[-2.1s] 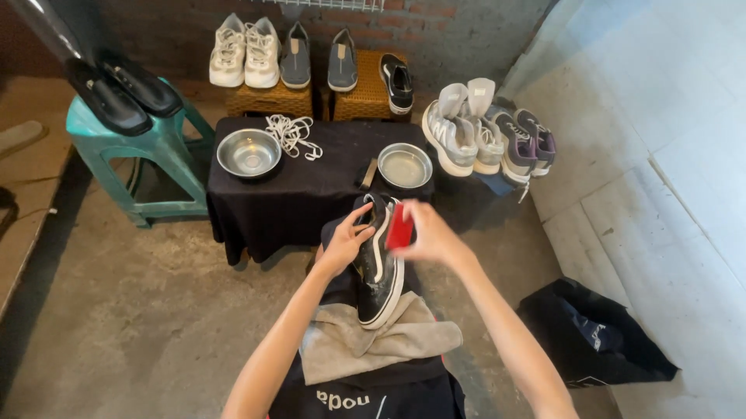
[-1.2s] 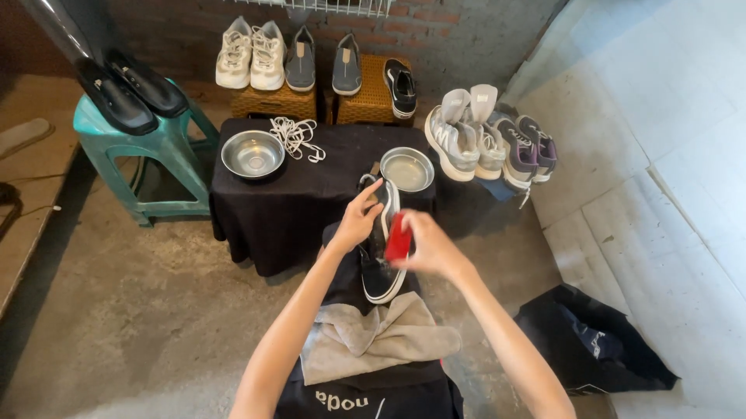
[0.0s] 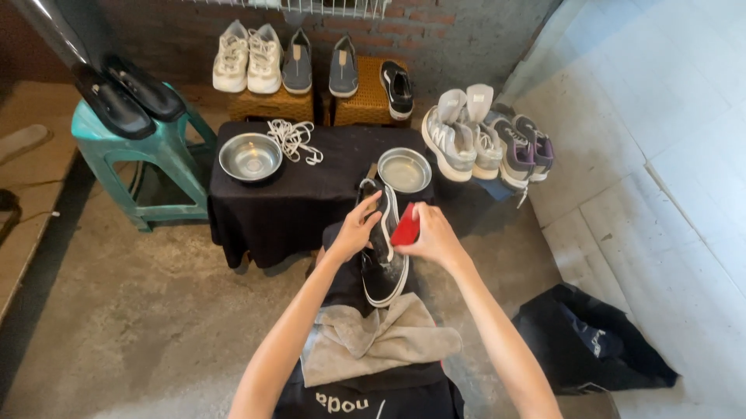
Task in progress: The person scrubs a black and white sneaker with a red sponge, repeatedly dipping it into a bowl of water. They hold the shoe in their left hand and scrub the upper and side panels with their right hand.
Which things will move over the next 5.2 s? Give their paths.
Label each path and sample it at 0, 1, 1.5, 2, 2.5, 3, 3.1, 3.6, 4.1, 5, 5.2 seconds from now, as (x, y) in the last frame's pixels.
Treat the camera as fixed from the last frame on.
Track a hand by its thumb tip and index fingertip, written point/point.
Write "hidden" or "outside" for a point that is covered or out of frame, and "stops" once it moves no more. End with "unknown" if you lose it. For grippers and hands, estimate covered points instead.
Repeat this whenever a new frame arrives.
red scrubbing sponge: (406, 226) (392, 222) (389, 231) (389, 239) (384, 223) (388, 199) (380, 205) (387, 203) (377, 213) (382, 211) (395, 186)
left hand: (377, 213)/(377, 193) (374, 215)/(374, 197) (372, 217)/(373, 199) (368, 212)/(371, 197) (364, 209)/(373, 202) (361, 205)/(373, 202) (362, 207)/(372, 203) (379, 240)/(371, 199) stops
right hand: (397, 254)/(414, 221) (386, 251)/(399, 218) (381, 259)/(396, 226) (384, 269)/(397, 234) (372, 254)/(395, 220) (372, 224)/(399, 191) (368, 227)/(389, 186) (370, 226)/(389, 184) (364, 244)/(378, 190) (369, 243)/(384, 185) (378, 205)/(399, 169)

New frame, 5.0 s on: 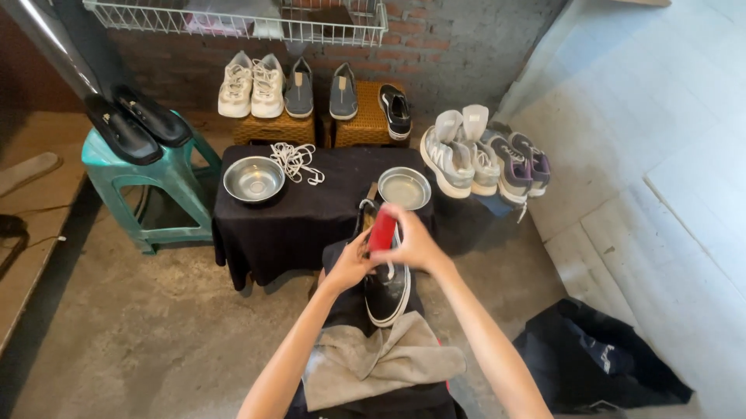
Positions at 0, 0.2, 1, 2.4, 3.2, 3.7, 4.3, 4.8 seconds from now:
red scrubbing sponge: (382, 230) (395, 206) (421, 213) (416, 207) (401, 247) (412, 231) (404, 239) (401, 241)
left hand: (381, 262)/(372, 224) (379, 259)/(375, 224) (392, 263)/(393, 227) (388, 261)/(389, 232) (386, 253)/(386, 229) (386, 240)/(391, 238) (385, 241)/(390, 234) (383, 245)/(386, 223)
right hand: (370, 262)/(384, 205) (378, 225)/(398, 189) (406, 240)/(427, 190) (402, 236)/(416, 190) (391, 282)/(401, 222) (398, 262)/(422, 204) (394, 272)/(410, 206) (388, 275)/(407, 209)

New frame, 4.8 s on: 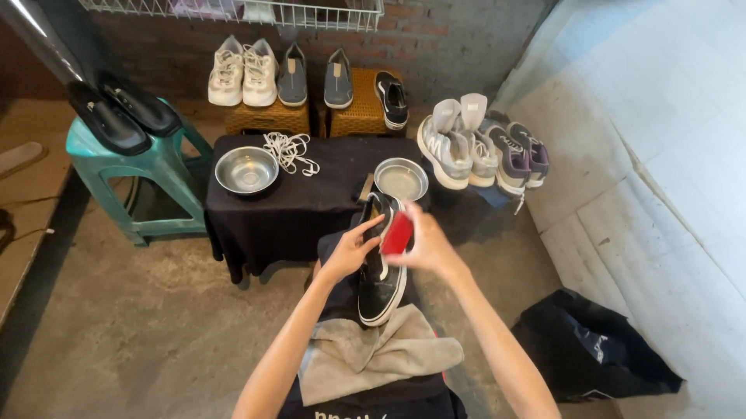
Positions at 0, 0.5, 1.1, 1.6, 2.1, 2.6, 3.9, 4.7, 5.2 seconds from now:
red scrubbing sponge: (396, 235) (401, 231) (396, 273) (399, 255) (403, 257) (403, 231) (377, 249) (425, 164) (403, 173)
right hand: (383, 270)/(403, 202) (389, 265)/(406, 200) (398, 302)/(390, 247) (397, 283)/(398, 239) (402, 291)/(407, 245) (398, 263)/(412, 225) (371, 284)/(382, 243) (408, 174)/(439, 155) (390, 185)/(413, 165)

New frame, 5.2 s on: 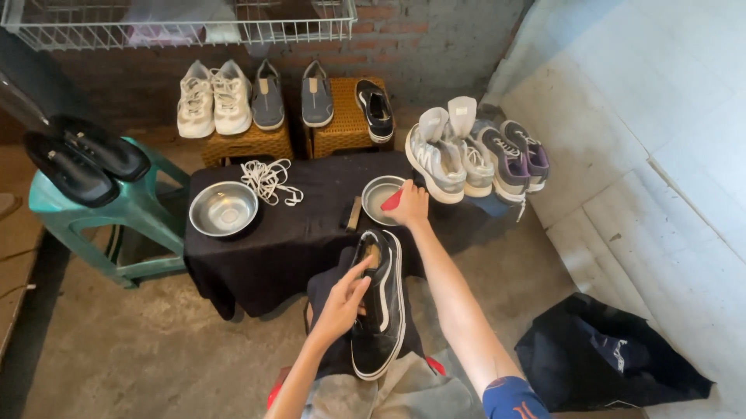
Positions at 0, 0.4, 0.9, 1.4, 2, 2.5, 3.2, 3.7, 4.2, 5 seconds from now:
black sneaker with white stripe: (378, 305) (377, 304) (375, 307) (376, 305) (376, 307) (375, 311) (375, 316) stops
red scrubbing sponge: (393, 200) (389, 196) (387, 198) (392, 190) (399, 191) (396, 269) (390, 252) (380, 298) (388, 276) (385, 297)
right hand: (380, 214)/(403, 190) (376, 209)/(400, 186) (374, 211)/(400, 185) (374, 198)/(406, 180) (383, 198)/(414, 177) (389, 310)/(400, 242) (376, 281)/(394, 223) (377, 337)/(377, 267) (379, 313)/(389, 245) (380, 337)/(385, 266)

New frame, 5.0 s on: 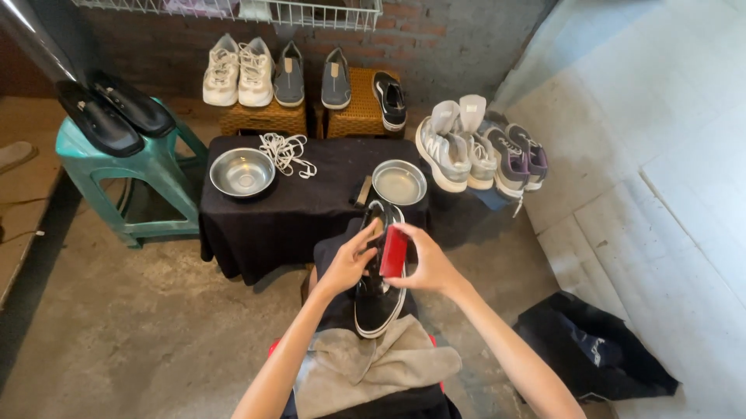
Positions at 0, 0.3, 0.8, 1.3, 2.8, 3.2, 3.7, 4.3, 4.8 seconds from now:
red scrubbing sponge: (393, 253) (403, 207) (402, 203) (396, 198) (396, 232) (386, 251) (383, 250) (381, 279) (389, 267)
left hand: (375, 251)/(375, 216) (377, 257)/(376, 219) (377, 257)/(375, 217) (377, 256)/(373, 215) (367, 277)/(374, 221) (376, 286)/(375, 220) (379, 289)/(373, 220) (367, 273)/(378, 222) (370, 272)/(386, 229)
right hand: (385, 288)/(395, 225) (387, 231)/(409, 182) (387, 227)/(408, 179) (380, 213)/(404, 173) (384, 262)/(401, 203) (381, 286)/(383, 223) (379, 284)/(384, 222) (371, 312)/(383, 250) (376, 297)/(398, 240)

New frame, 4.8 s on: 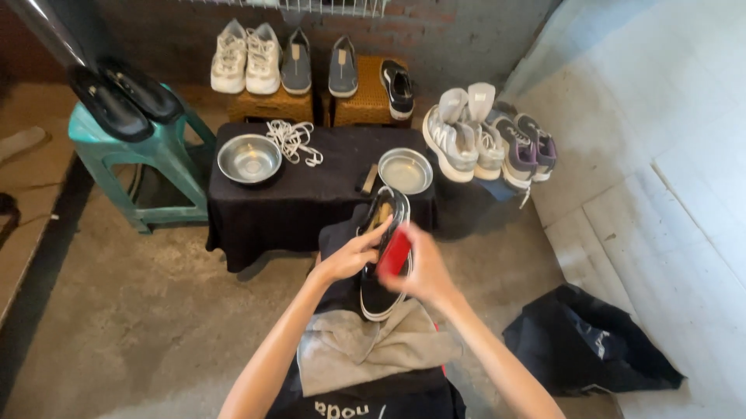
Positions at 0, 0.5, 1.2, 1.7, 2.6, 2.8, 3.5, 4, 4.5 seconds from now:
red scrubbing sponge: (394, 253) (404, 247) (394, 272) (391, 280) (414, 237) (405, 253) (402, 246) (416, 216) (418, 196)
left hand: (375, 258)/(391, 216) (380, 255)/(389, 219) (382, 248)/(385, 213) (383, 248)/(384, 212) (387, 245)/(392, 213) (387, 241)/(388, 203) (393, 226)/(392, 198) (391, 229)/(392, 204) (381, 232)/(379, 207)
right hand: (381, 283)/(403, 226) (389, 276)/(415, 219) (387, 301)/(396, 242) (382, 309)/(391, 250) (402, 270)/(422, 204) (397, 288)/(409, 214) (390, 281)/(408, 208) (398, 240)/(429, 188) (397, 219)/(428, 168)

